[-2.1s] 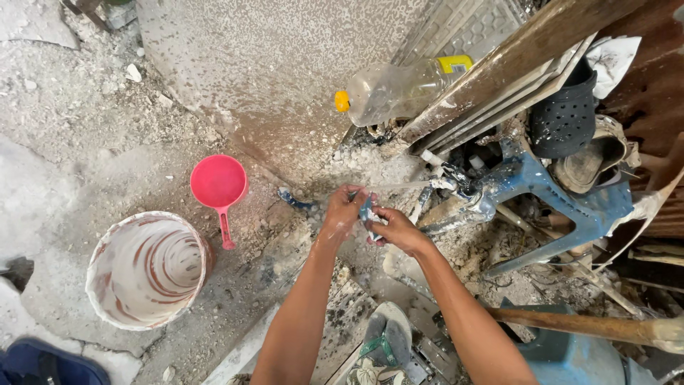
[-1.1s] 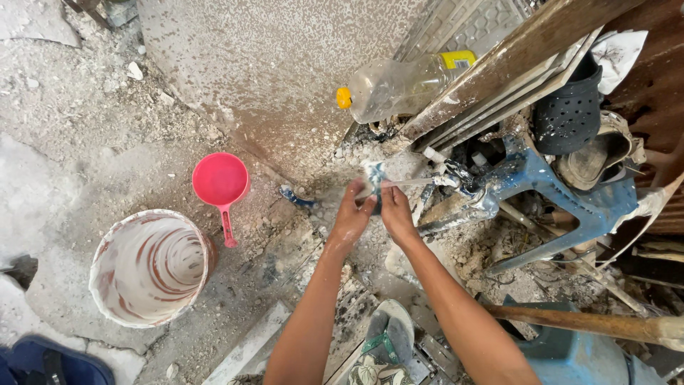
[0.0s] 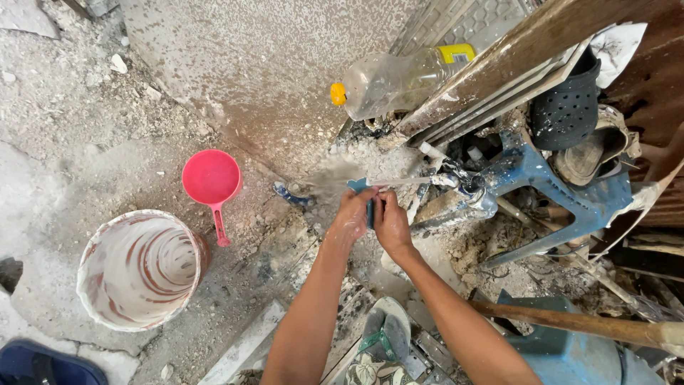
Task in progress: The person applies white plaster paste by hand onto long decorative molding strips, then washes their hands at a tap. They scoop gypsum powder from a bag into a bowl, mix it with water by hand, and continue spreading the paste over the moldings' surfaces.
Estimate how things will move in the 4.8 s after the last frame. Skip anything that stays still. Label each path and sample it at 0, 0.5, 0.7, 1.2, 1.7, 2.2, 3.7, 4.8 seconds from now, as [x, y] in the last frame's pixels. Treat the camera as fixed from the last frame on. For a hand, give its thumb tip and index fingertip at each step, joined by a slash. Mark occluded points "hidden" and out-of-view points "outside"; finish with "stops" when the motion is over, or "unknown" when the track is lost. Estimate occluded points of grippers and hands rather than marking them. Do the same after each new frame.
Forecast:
teal plastic scraper: [367, 200] [369, 200] [376, 187] [382, 186] [373, 191] [369, 204] hidden [379, 171]
left hand: [376, 184]/[382, 187] [361, 179]/[362, 176] [375, 193]/[374, 179] [379, 191]/[376, 170] [373, 188]/[369, 170] [369, 171]/[371, 179] [396, 185]/[380, 163] [384, 198]/[382, 176]
right hand: [374, 194]/[379, 192] [368, 206]/[364, 195] [372, 198]/[365, 196] [386, 197]/[373, 188] [379, 196]/[365, 195] [373, 209]/[359, 203] [375, 173]/[368, 159] [371, 170]/[361, 169]

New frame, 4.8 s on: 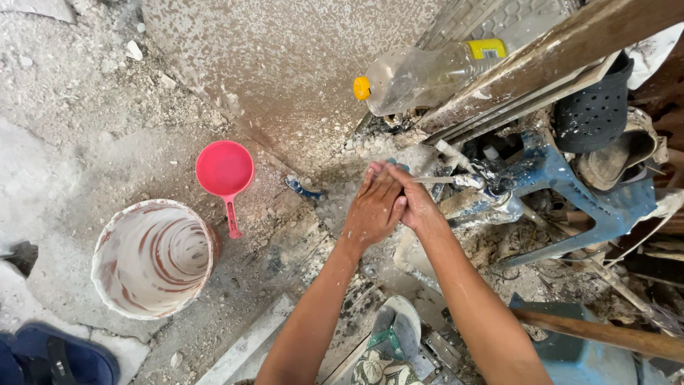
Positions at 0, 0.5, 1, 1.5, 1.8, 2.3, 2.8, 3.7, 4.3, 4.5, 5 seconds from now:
teal plastic scraper: [398, 168] [405, 164] [412, 160] [409, 227] [410, 230] [393, 229] [390, 237] [400, 217] [406, 219] [405, 217] [415, 202]
curved blue and white scraper: [303, 190] [303, 190] [303, 190] [305, 190] [320, 196] [368, 178] [383, 181] [391, 193] [397, 194] [393, 197] [393, 185]
left hand: [402, 195]/[401, 173] [445, 174]/[437, 146] [452, 179]/[455, 154] [309, 194]/[309, 183] [316, 192]/[314, 188] [369, 187]/[363, 167] [381, 169]/[385, 170] [376, 173]/[386, 180] [385, 165]/[389, 173] [379, 160]/[381, 171] [363, 161]/[376, 164]
right hand: [390, 166]/[379, 164] [409, 161]/[399, 160] [416, 169]/[408, 171] [402, 208]/[394, 209] [405, 213]/[396, 213] [391, 202]/[387, 209] [387, 213]/[376, 219] [391, 191]/[401, 183] [392, 196]/[397, 186] [387, 197]/[391, 188] [397, 186]/[400, 183]

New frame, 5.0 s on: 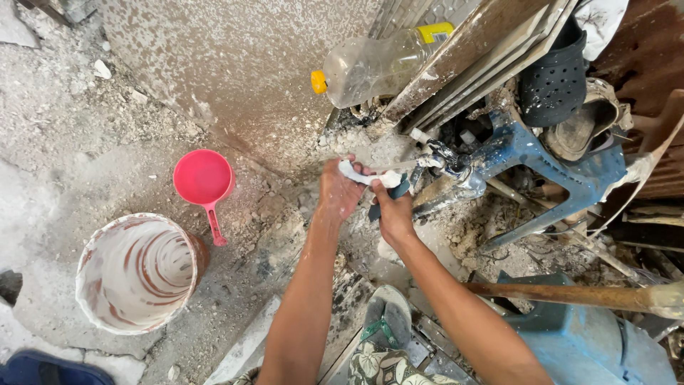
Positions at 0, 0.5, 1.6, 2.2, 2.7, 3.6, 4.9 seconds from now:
teal plastic scraper: [393, 192] [397, 179] [386, 190] [384, 190] [378, 194] [380, 198] [378, 201]
curved blue and white scraper: [368, 178] [367, 175] [364, 184] [360, 187] [358, 187] [365, 185] [369, 193]
left hand: [338, 157]/[351, 159] [340, 165]/[347, 157] [364, 171]/[376, 166] [362, 170]/[370, 168] [353, 153]/[364, 162] [362, 165]/[363, 153] [359, 160]/[369, 157]
right hand: [374, 179]/[377, 175] [374, 165]/[375, 165] [367, 176]/[363, 174] [365, 179]/[364, 178] [359, 182]/[358, 182] [370, 183]/[366, 181] [373, 171]/[362, 179]

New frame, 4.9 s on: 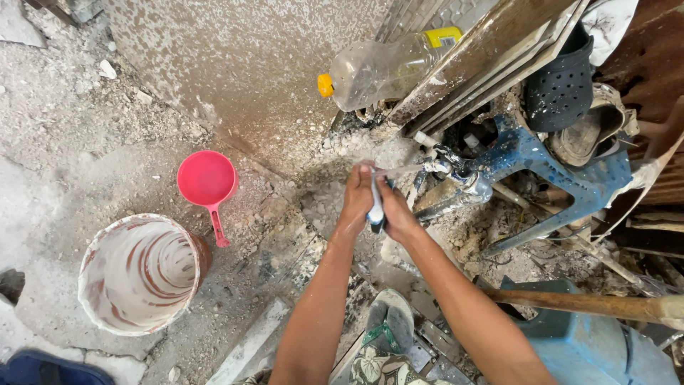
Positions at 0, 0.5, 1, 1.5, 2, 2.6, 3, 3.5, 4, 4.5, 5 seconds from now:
teal plastic scraper: [383, 205] [380, 197] [376, 189] [381, 195] [379, 203] [374, 216] [384, 218] [399, 202] [410, 185] [396, 217] [398, 213]
curved blue and white scraper: [375, 198] [368, 163] [370, 178] [378, 184] [375, 197] [367, 209] [381, 207] [405, 187] [407, 183] [393, 212] [398, 201]
plaster-coated bucket: [140, 274] [140, 274] [140, 274] [140, 274] [140, 274] [140, 274] [110, 260] [325, 187] [333, 179] stops
left hand: [365, 164]/[374, 161] [383, 176]/[362, 161] [344, 170]/[354, 178] [355, 178]/[355, 164] [356, 236]/[346, 210] [150, 299]/[178, 285] [103, 312]/[83, 294] [270, 193]/[267, 161] [284, 187]/[282, 160] [280, 182]/[270, 154] [290, 179]/[288, 154]
right hand: [378, 175]/[367, 182] [376, 145]/[359, 164] [375, 149]/[370, 164] [365, 161]/[361, 162] [363, 161]/[368, 174] [355, 192]/[350, 191] [364, 203]/[360, 202] [388, 174]/[383, 175] [392, 174]/[394, 163] [382, 191]/[383, 186] [383, 198]/[389, 187]

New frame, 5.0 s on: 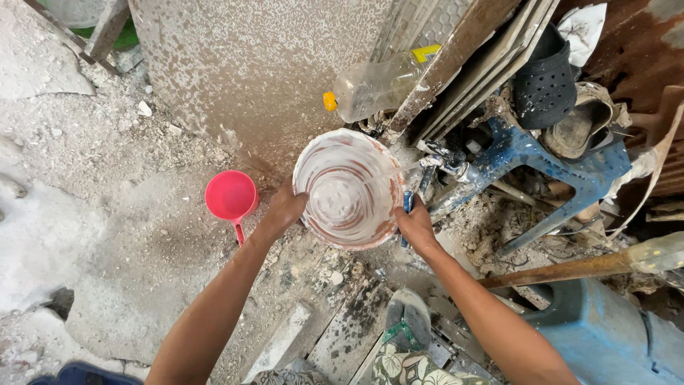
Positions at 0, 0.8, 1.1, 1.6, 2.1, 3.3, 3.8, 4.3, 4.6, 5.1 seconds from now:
teal plastic scraper: [408, 217] [412, 217] [412, 218] [407, 222] [402, 227] [579, 56] hidden hidden hidden hidden
curved blue and white scraper: [407, 206] [408, 213] [411, 213] [403, 250] [402, 214] outside hidden hidden hidden hidden
plaster-coated bucket: [347, 189] [350, 190] [349, 187] [344, 191] [332, 212] hidden hidden hidden hidden hidden
left hand: [307, 192]/[304, 171] [307, 177]/[290, 164] [384, 168]/[386, 138] [452, 194]/[460, 177] [287, 182]/[276, 164] unknown

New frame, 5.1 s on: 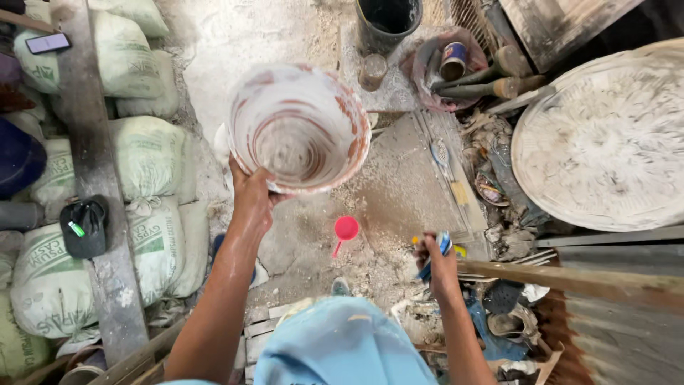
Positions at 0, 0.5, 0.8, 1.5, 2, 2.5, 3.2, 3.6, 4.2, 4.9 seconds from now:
teal plastic scraper: [433, 260] [362, 92] [337, 34] outside outside outside outside outside outside outside
curved blue and white scraper: [440, 247] [369, 79] [337, 28] outside outside outside outside outside outside outside
plaster-coated bucket: [298, 128] [296, 69] [282, 41] outside outside outside outside outside outside outside
left hand: [271, 175]/[245, 147] [261, 97]/[243, 81] [245, 46]/[239, 36] outside outside outside outside outside outside outside
right hand: [427, 233]/[424, 229] [364, 78]/[361, 78] [333, 37]/[334, 43] outside outside outside outside outside outside outside

